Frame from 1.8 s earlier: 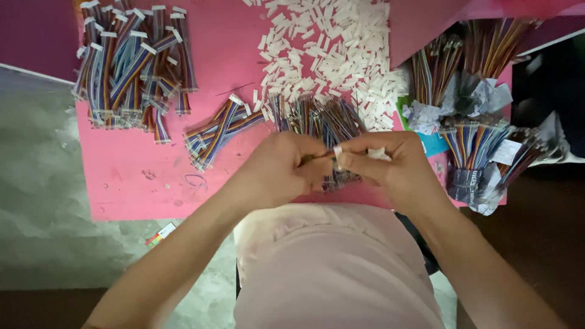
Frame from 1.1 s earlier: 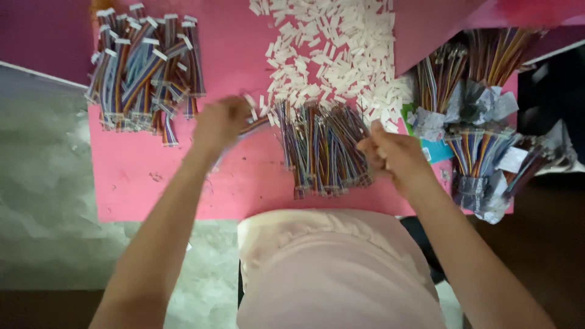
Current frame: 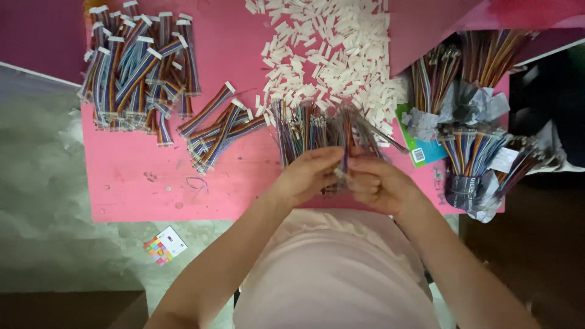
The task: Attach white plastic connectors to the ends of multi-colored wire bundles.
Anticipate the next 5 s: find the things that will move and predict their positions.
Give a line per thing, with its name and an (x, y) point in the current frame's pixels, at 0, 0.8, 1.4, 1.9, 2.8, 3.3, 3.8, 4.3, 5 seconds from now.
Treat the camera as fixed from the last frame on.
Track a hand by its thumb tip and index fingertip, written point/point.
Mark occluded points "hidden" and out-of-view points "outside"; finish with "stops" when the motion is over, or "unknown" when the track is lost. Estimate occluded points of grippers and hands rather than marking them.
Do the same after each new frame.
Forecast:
rainbow ribbon wire bundle: (346, 144) (338, 111) (324, 103) (313, 165) (306, 202) (298, 206) (286, 207) (286, 207) (283, 201)
white plastic connector: hidden hidden hidden hidden hidden (346, 169) (349, 183) stops
left hand: (338, 155)/(348, 155) (345, 156)/(353, 153) (340, 148)/(347, 152) (320, 118)/(328, 121) (340, 161)/(349, 166) (334, 175)/(341, 181) (331, 190)/(333, 200) (335, 194)/(333, 203) (335, 191)/(334, 198)
right hand: (355, 160)/(359, 163) (347, 173)/(348, 177) (346, 168)/(343, 170) (348, 189)/(340, 189) (354, 143)/(342, 152) (359, 166)/(345, 154) (359, 181)/(348, 172) stops

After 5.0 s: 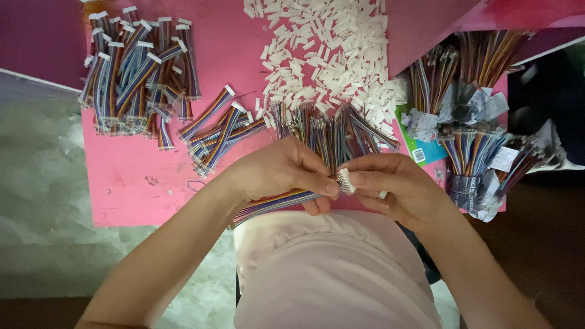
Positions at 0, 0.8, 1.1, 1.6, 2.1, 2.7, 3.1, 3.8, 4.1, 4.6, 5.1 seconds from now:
rainbow ribbon wire bundle: (283, 199) (285, 199) (290, 196) (288, 186) (289, 180) (292, 188) (300, 170) (225, 139) (217, 140) stops
rainbow ribbon wire bundle: hidden hidden hidden hidden hidden (372, 128) (372, 128) (372, 128) (372, 128) (350, 120) (352, 120)
white plastic connector: (346, 180) (338, 170) (342, 168) (336, 164) (335, 157) (336, 166) (346, 160) (243, 108) (245, 114) (247, 125) (247, 125)
left hand: (335, 189)/(334, 196) (334, 186)/(331, 192) (332, 180)/(332, 190) (334, 176)/(325, 188) (328, 170)/(314, 180) (318, 172)/(317, 184) (327, 175)/(320, 164) (250, 136)/(253, 124) (271, 130)/(264, 119) (338, 130)/(353, 122) (355, 162)/(361, 157)
right hand: (356, 177)/(345, 172) (343, 174)/(340, 168) (348, 172)/(344, 169) (340, 170)/(336, 162) (338, 161)/(334, 158) (337, 170)/(335, 163) (349, 160)/(345, 157) (396, 134)/(396, 140) (387, 151)/(401, 147) (381, 168)/(376, 178) (356, 175)/(355, 177)

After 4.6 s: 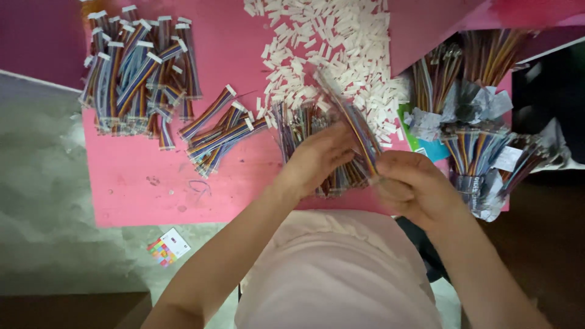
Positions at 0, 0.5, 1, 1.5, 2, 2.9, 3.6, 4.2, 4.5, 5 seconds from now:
rainbow ribbon wire bundle: (353, 121) (355, 120) (333, 138) (324, 200) (323, 197) (327, 197) (307, 183) (303, 195) (298, 203) (298, 200)
white plastic connector: hidden hidden hidden hidden hidden hidden (341, 146) (356, 178) stops
left hand: (341, 130)/(356, 122) (358, 162)/(364, 158) (335, 135)/(345, 139) (359, 165)/(361, 173) (352, 163)/(358, 168) (354, 166)/(362, 169) (331, 154)/(342, 155) (345, 184)/(354, 184) (340, 190)/(341, 196) (342, 192)/(343, 198)
right hand: (384, 169)/(379, 179) (359, 175)/(358, 177) (351, 195)/(351, 199) (371, 130)/(347, 150) (370, 142)/(353, 155) (363, 145)/(350, 152) (370, 157)/(353, 137) (365, 171)/(352, 160) (367, 179)/(355, 171) (371, 182)/(357, 171)

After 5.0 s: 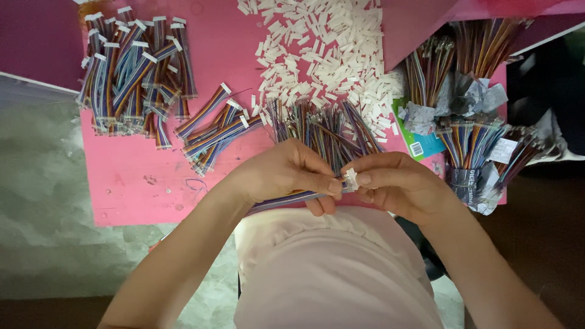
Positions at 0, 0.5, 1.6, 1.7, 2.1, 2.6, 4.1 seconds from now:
rainbow ribbon wire bundle: (292, 198) (292, 195) (293, 193) (293, 194) (289, 186) (277, 182) (214, 122)
white plastic connector: (352, 178) (353, 177) (350, 174) (346, 178) (342, 174) (340, 171) (240, 97)
left hand: (336, 189)/(338, 195) (339, 185)/(337, 195) (338, 181)/(333, 189) (338, 186)/(330, 193) (339, 177)/(328, 189) (327, 181)/(320, 188) (329, 154)/(322, 158)
right hand: (366, 178)/(352, 168) (368, 177)/(354, 167) (353, 176)/(347, 174) (354, 182)/(350, 181) (350, 175)/(345, 163) (345, 175)/(341, 163) (355, 160)/(358, 155)

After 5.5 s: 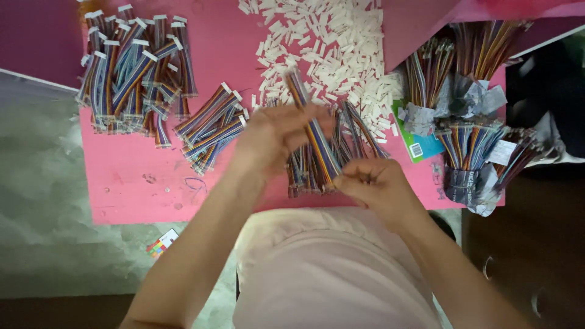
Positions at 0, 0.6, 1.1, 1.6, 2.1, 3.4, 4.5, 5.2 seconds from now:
rainbow ribbon wire bundle: (313, 131) (318, 193) (306, 181) (304, 198) (290, 196) (288, 188) (291, 189) (294, 191)
white plastic connector: hidden hidden (341, 138) (351, 171) (349, 175) (346, 175) stops
left hand: (306, 107)/(318, 110) (349, 159)/(354, 161) (331, 149)/(338, 155) (340, 179)/(346, 183) (331, 182)/(335, 189) (333, 180)/(331, 188) (333, 179)/(337, 187) (326, 176)/(327, 187)
right hand: (338, 182)/(341, 188) (362, 137)/(349, 149) (366, 136)/(346, 129) (358, 160)/(351, 155) (359, 168)/(347, 164) (356, 176)/(345, 169) (349, 174)/(346, 167) (350, 173)/(345, 165)

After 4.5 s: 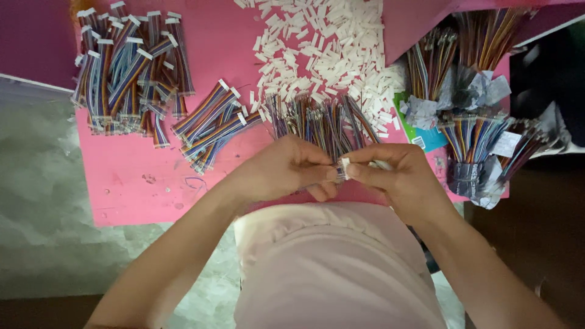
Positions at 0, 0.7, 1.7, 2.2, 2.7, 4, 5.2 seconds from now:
rainbow ribbon wire bundle: (291, 186) (294, 188) (291, 178) (280, 177) (224, 126) stops
rainbow ribbon wire bundle: hidden hidden (365, 121) (365, 121) (365, 121) (325, 114) (324, 183)
white plastic connector: (346, 168) (343, 168) (336, 161) (331, 161) hidden (245, 97) (245, 97)
left hand: (333, 175)/(337, 183) (326, 173)/(328, 183) (332, 169)/(325, 182) (322, 165)/(315, 166) (269, 116)/(267, 100) (330, 120)/(342, 120) (349, 158)/(354, 163)
right hand: (350, 170)/(347, 163) (351, 169)/(346, 160) (343, 157)/(338, 153) (339, 157)/(333, 153) (376, 152)/(391, 140) (343, 173)/(348, 180) (360, 136)/(358, 156)

